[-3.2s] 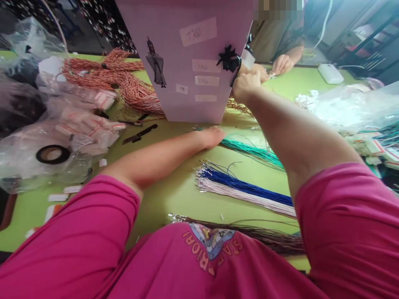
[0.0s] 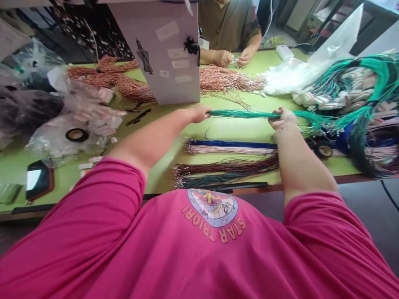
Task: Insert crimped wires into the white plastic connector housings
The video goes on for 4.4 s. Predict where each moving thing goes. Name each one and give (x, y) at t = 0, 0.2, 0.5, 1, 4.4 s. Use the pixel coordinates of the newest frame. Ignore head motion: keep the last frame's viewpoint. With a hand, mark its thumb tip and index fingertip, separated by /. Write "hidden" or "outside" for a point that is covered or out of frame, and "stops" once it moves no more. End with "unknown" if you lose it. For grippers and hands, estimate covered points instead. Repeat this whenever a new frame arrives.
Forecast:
bright green wire bundle: (265, 115) (261, 123) (255, 126) (263, 125) (253, 121)
small thick black tape roll: (324, 149) (324, 149) (324, 149) (324, 149) (310, 133)
left hand: (209, 119)/(209, 121) (207, 130)/(209, 125) (202, 124)/(204, 120) (202, 129)/(204, 130) (202, 181)/(209, 167)

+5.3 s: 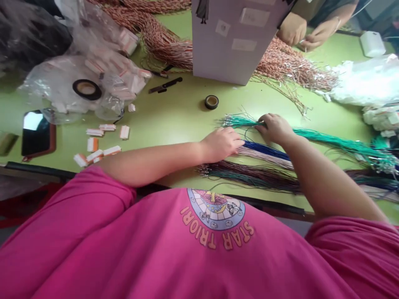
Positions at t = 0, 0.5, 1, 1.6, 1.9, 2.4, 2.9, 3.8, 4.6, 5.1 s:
bright green wire bundle: (305, 135) (286, 140) (288, 139) (297, 139) (264, 129) stops
handful of white and orange connectors: (99, 145) (99, 145) (99, 145) (99, 145) (99, 145) (112, 145) (142, 141) (147, 137) (146, 134) (95, 123)
left hand: (235, 154)/(241, 147) (234, 151)/(234, 151) (231, 152)/(230, 145) (238, 153)/(235, 147) (215, 134)/(212, 133) (109, 148)/(100, 137) (115, 126)/(105, 117) (144, 145)/(139, 134) (134, 139)/(140, 135) (81, 104)/(87, 108)
right hand: (255, 127)/(257, 122) (239, 129)/(239, 130) (261, 139)/(256, 131) (267, 134)/(264, 128) (258, 158)/(254, 153) (253, 152)/(250, 151) (233, 196)/(224, 192) (141, 146)/(141, 136) (143, 137)/(152, 139) (73, 95)/(94, 104)

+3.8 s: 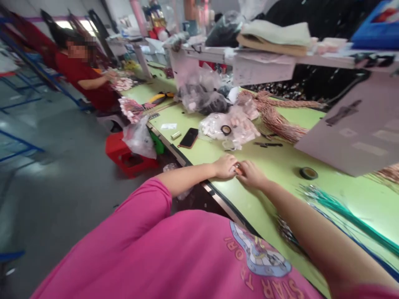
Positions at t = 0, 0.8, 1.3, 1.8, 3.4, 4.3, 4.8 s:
wide flat black tape roll: (226, 130) (226, 130) (226, 130) (226, 130) (226, 130) (248, 142) (250, 168)
handful of white and orange connectors: (237, 169) (240, 169) (226, 151) (228, 150) (188, 108) (183, 115) (178, 116)
clear plastic connector bag with label: (236, 129) (236, 129) (236, 129) (236, 129) (236, 129) (251, 145) (271, 165)
left hand: (237, 174)/(235, 166) (235, 167)/(238, 167) (228, 138)/(226, 140) (225, 140)/(228, 141) (200, 112)/(199, 105) (196, 103)/(194, 106) (239, 161)/(238, 159)
right hand: (235, 173)/(236, 167) (238, 169)/(241, 173) (232, 135)/(234, 141) (231, 132)/(230, 135) (214, 136)/(214, 140) (277, 144)/(276, 149) (303, 162)/(305, 168)

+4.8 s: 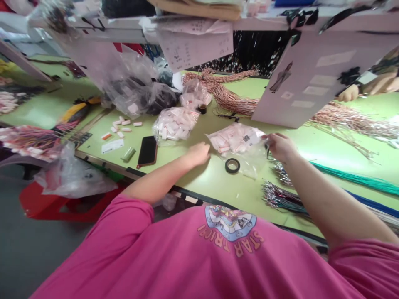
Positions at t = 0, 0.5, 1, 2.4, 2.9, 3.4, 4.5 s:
clear plastic connector bag with label: (240, 145) (235, 147) (238, 144) (228, 120) (196, 116) (190, 118) (174, 132)
left hand: (211, 154)/(210, 152) (215, 126)/(217, 127) (233, 125)/(233, 128) (241, 134)/(229, 116) (194, 116)/(194, 111) (203, 144)/(199, 125) (192, 150)/(177, 120)
right hand: (264, 133)/(267, 138) (260, 136)/(261, 140) (238, 115)/(238, 121) (238, 90)/(227, 90) (211, 130)/(210, 110) (182, 132)/(181, 127) (197, 123)/(210, 130)

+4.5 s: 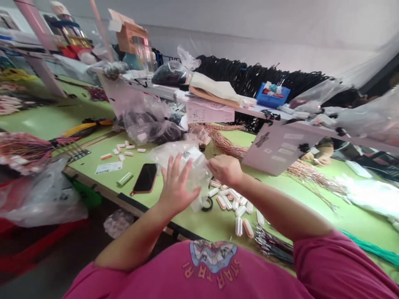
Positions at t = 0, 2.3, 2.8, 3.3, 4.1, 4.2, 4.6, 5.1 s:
clear plastic bag of white connectors: hidden (192, 139) hidden hidden (206, 165) (207, 166) stops
white plastic connector housing: hidden hidden hidden hidden hidden hidden (242, 225) (279, 226)
right hand: (205, 163)/(213, 169) (199, 136)/(194, 129) unknown

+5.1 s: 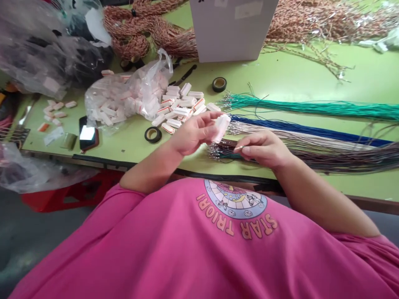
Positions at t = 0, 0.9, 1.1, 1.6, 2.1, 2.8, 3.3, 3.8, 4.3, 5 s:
white plastic connector housing: (220, 128) (225, 142) (224, 143) (219, 143) (219, 147) (222, 141) (222, 141) (224, 142) (221, 139) (235, 127)
brown crimped wire: (259, 149) (250, 148) (249, 149) (250, 141) (244, 145) hidden hidden hidden hidden hidden
dark crimped wire: hidden hidden hidden hidden (254, 151) (243, 147) (244, 148) (244, 149) (245, 145) hidden
left hand: (220, 128)/(221, 117) (229, 143)/(232, 135) (231, 146)/(228, 137) (225, 148)/(225, 139) (219, 152)/(222, 147) (227, 142)/(228, 135) (226, 143)/(228, 130) (229, 148)/(229, 136) (225, 143)/(226, 135) (239, 131)/(243, 122)
right hand: (240, 151)/(235, 151) (238, 147)/(234, 152) (235, 149)/(232, 153) (250, 136)/(243, 140) (254, 148)/(252, 152) (234, 145)/(228, 148) (236, 145)/(234, 152) (233, 148)/(233, 157) (249, 130)/(248, 134) (254, 129)/(249, 131)

